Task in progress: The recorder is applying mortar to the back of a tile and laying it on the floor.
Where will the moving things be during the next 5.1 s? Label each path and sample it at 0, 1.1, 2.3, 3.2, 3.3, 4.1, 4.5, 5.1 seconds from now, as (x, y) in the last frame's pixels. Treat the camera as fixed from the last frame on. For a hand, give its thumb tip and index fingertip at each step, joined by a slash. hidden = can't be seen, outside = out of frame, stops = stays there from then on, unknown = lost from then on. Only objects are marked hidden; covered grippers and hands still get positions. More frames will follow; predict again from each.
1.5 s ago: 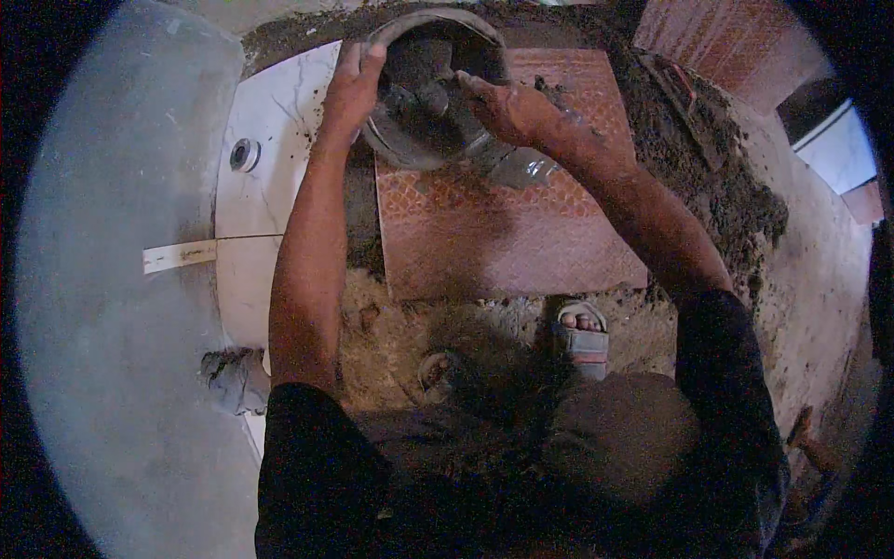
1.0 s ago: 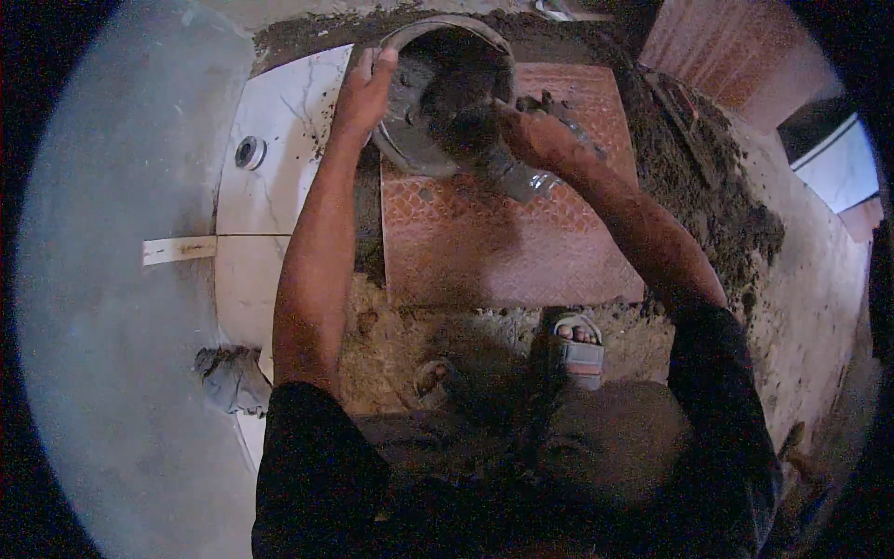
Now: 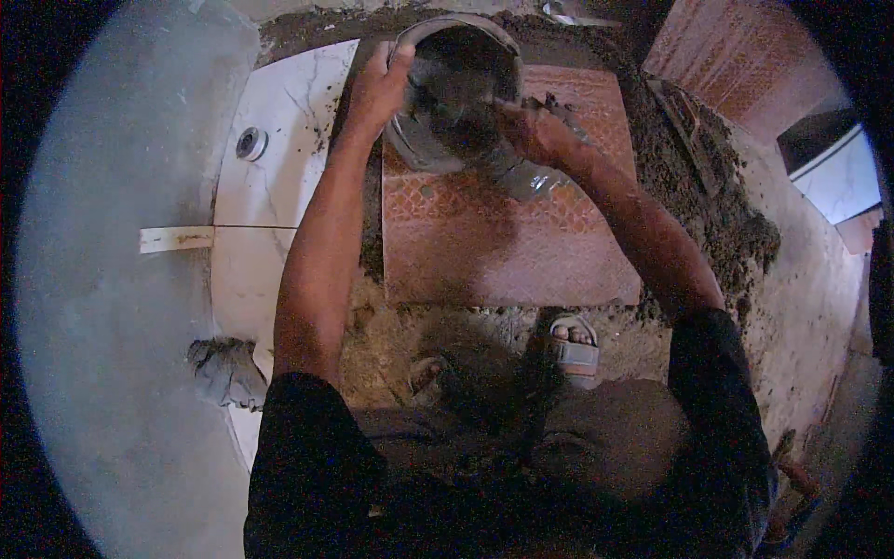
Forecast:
dark mortar bucket: (451, 92) (458, 98) (432, 92) (425, 75) (432, 76) (439, 80) (440, 68) (460, 65)
wooden-handled trowel: (482, 101) (494, 91) (473, 176) (459, 126) (470, 114) (472, 94) (475, 107) (497, 83)
left hand: (409, 43)/(389, 41) (425, 68)/(406, 43) (380, 70)/(366, 43) (367, 53)/(347, 24) (373, 50)/(353, 21) (378, 55)/(364, 24) (376, 51)/(355, 21) (402, 49)/(385, 16)
right hand: (508, 126)/(497, 100) (506, 125)/(504, 113) (516, 172)/(498, 191) (511, 160)/(496, 125) (510, 148)/(491, 111) (514, 125)/(494, 91) (508, 136)/(502, 109) (504, 133)/(506, 110)

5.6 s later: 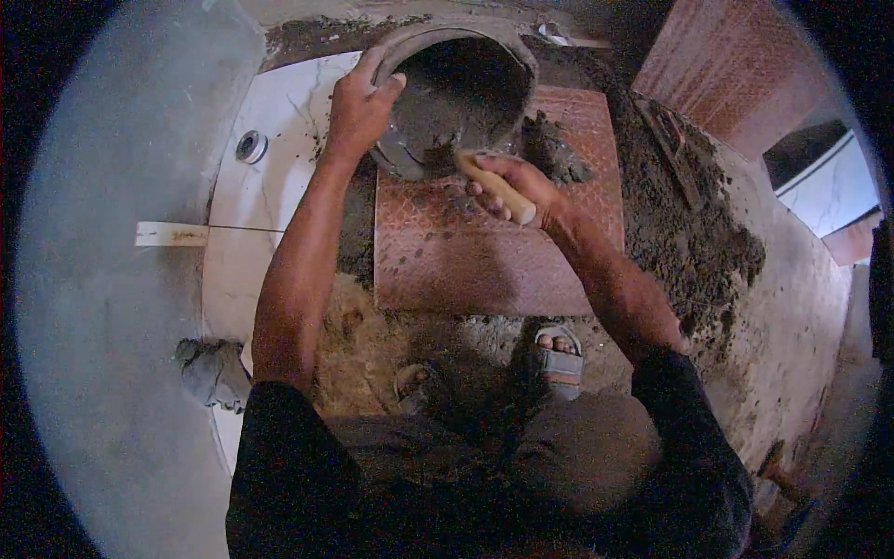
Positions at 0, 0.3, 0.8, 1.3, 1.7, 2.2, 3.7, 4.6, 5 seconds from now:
dark mortar bucket: (453, 101) (419, 96) (427, 92) (447, 87) (427, 83) (420, 86) (409, 100) (288, 257) (273, 412)
wooden-handled trowel: (455, 154) (496, 146) (494, 105) (470, 166) (473, 165) (526, 120) (504, 96) (574, 191) (546, 175)
left hand: (405, 73)/(396, 44) (366, 79)/(354, 52) (382, 71)/(372, 39) (392, 57)/(381, 18) (369, 68)/(354, 39) (367, 66)/(351, 38) (352, 72)/(345, 41) (221, 297)/(216, 281) (225, 409)/(215, 386)
right hand: (486, 154)/(468, 164) (537, 190)/(517, 185) (509, 129)/(506, 119) (502, 168)/(491, 186) (526, 189)/(501, 201) (549, 162)/(551, 144) (547, 161)/(539, 128) (595, 207)/(585, 210) (566, 195)/(562, 201)

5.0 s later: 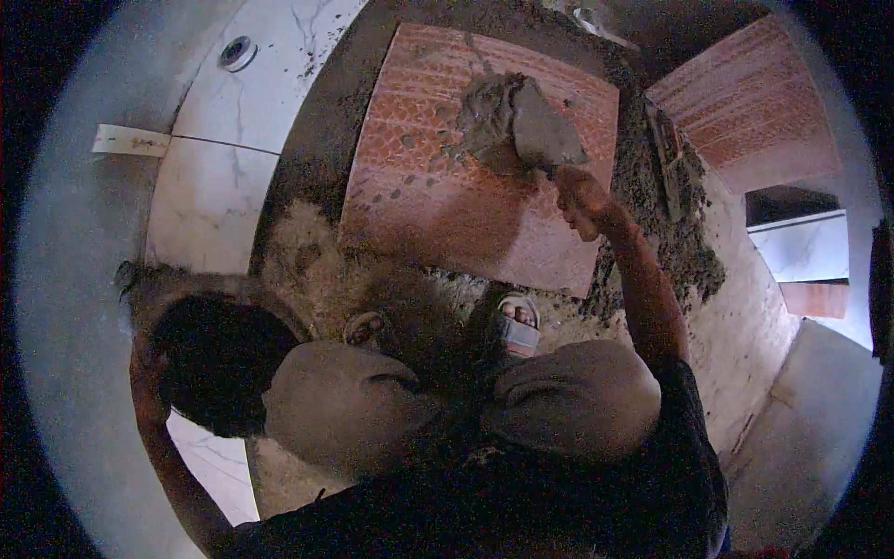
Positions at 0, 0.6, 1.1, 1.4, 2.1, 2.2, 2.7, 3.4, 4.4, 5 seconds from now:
dark mortar bucket: (221, 356) (271, 458) (265, 455) (256, 454) (245, 448) (245, 448) hidden hidden hidden hidden
wooden-handled trowel: (548, 147) (529, 187) (543, 148) (562, 133) (590, 159) (592, 153) (593, 154) (556, 143) (544, 147) (505, 126)
left hand: (163, 347)/(153, 319) (245, 427)/(245, 410) (236, 431)/(233, 414) (233, 429)/(229, 412) (184, 357)/(175, 332) (183, 323)/(175, 295) (241, 251)/(223, 212) (238, 252)/(220, 214) (241, 248)/(223, 212) (243, 246)/(223, 212)
right hand: (565, 171)/(555, 176) (543, 237)/(546, 218) (545, 190)/(552, 173) (583, 170)/(579, 157) (611, 192)/(606, 184) (607, 182)/(599, 177) (610, 197)/(606, 180) (594, 159)/(590, 159) (560, 146)/(562, 145) (545, 148)/(542, 147)

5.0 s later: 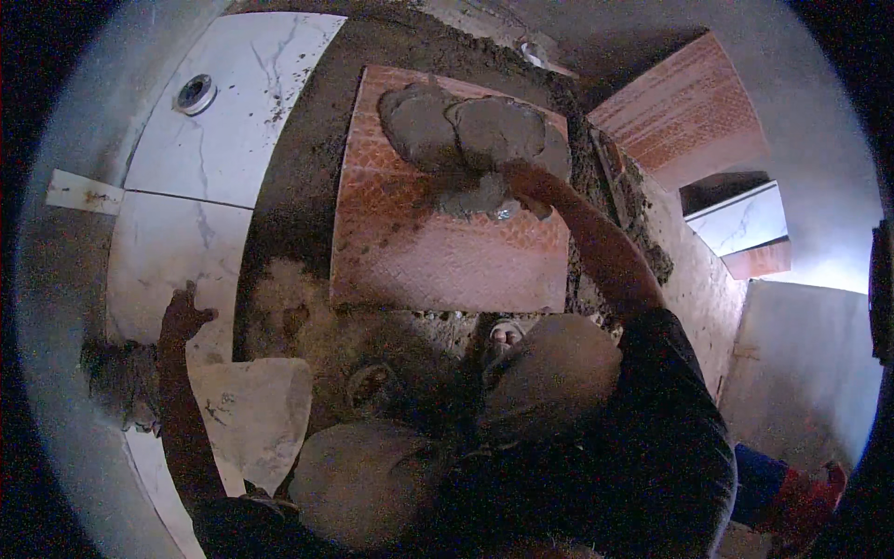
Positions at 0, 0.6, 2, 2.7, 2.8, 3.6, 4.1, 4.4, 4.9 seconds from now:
wooden-handled trowel: (468, 165) (477, 143) (447, 144) (428, 127) (429, 127) (486, 147) (443, 150) (436, 175) (507, 159)
right hand: (507, 182)/(503, 181) (511, 146)/(499, 151) (469, 151)/(464, 156) (470, 141)/(454, 128) (471, 144)/(456, 131) (503, 182)/(500, 163) (480, 146)/(459, 145) (476, 180)/(470, 170) (520, 188)/(520, 179)

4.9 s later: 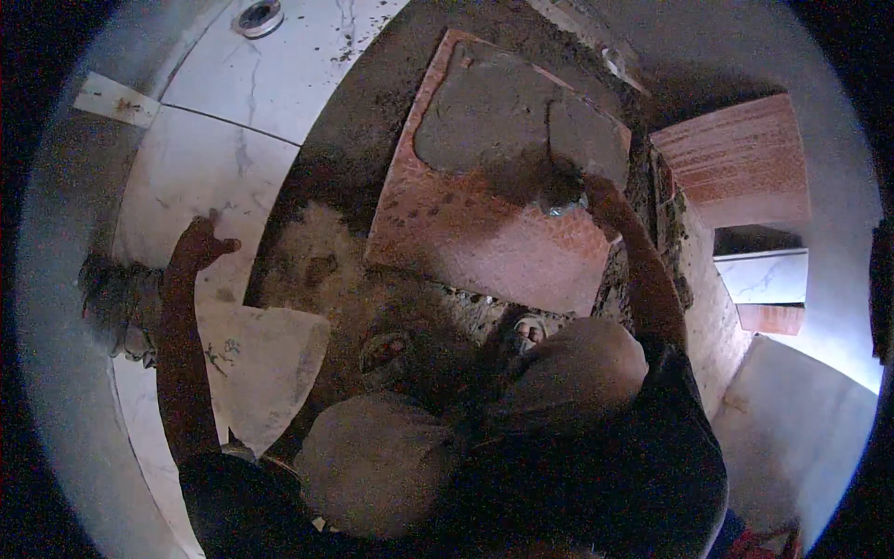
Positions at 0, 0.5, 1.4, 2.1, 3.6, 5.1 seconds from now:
wooden-handled trowel: (568, 157) (580, 182) (597, 191) (579, 193) (469, 216) (577, 260)
right hand: (575, 189)/(576, 180) (599, 208)/(597, 203) (613, 213)/(611, 201) (599, 212)/(596, 195) (490, 238)/(476, 215) (608, 280)/(606, 272)

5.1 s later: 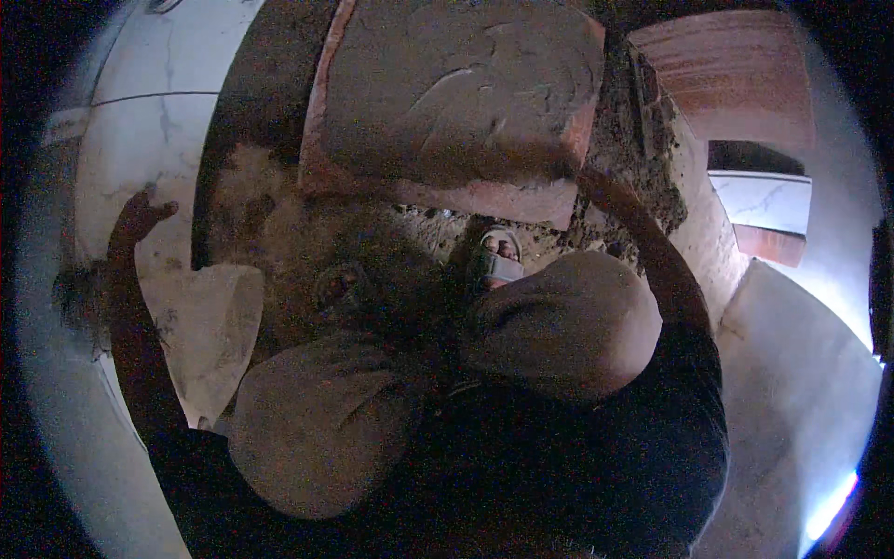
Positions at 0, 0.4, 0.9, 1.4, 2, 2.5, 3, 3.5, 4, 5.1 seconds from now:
wooden-handled trowel: (552, 165) (576, 131) (561, 170) (517, 153) (489, 182) (444, 129) (430, 46) (564, 104) (542, 63) (666, 168)
left hand: (173, 203)/(154, 177) (171, 204)/(151, 186) (165, 205)/(150, 193) (168, 201)/(144, 188) (177, 196)/(152, 189) (185, 192)/(161, 186) (186, 199)/(156, 198) (190, 214)/(166, 206) (330, 455)/(306, 428) (390, 526)/(374, 512)
right hand: (589, 187)/(586, 178) (595, 160)/(593, 150) (595, 174)/(590, 174) (542, 162)/(541, 156) (505, 225)/(500, 208) (487, 157)/(485, 141) (453, 53)/(456, 38) (583, 133)/(581, 122) (564, 99)/(574, 90) (684, 290)/(665, 226)

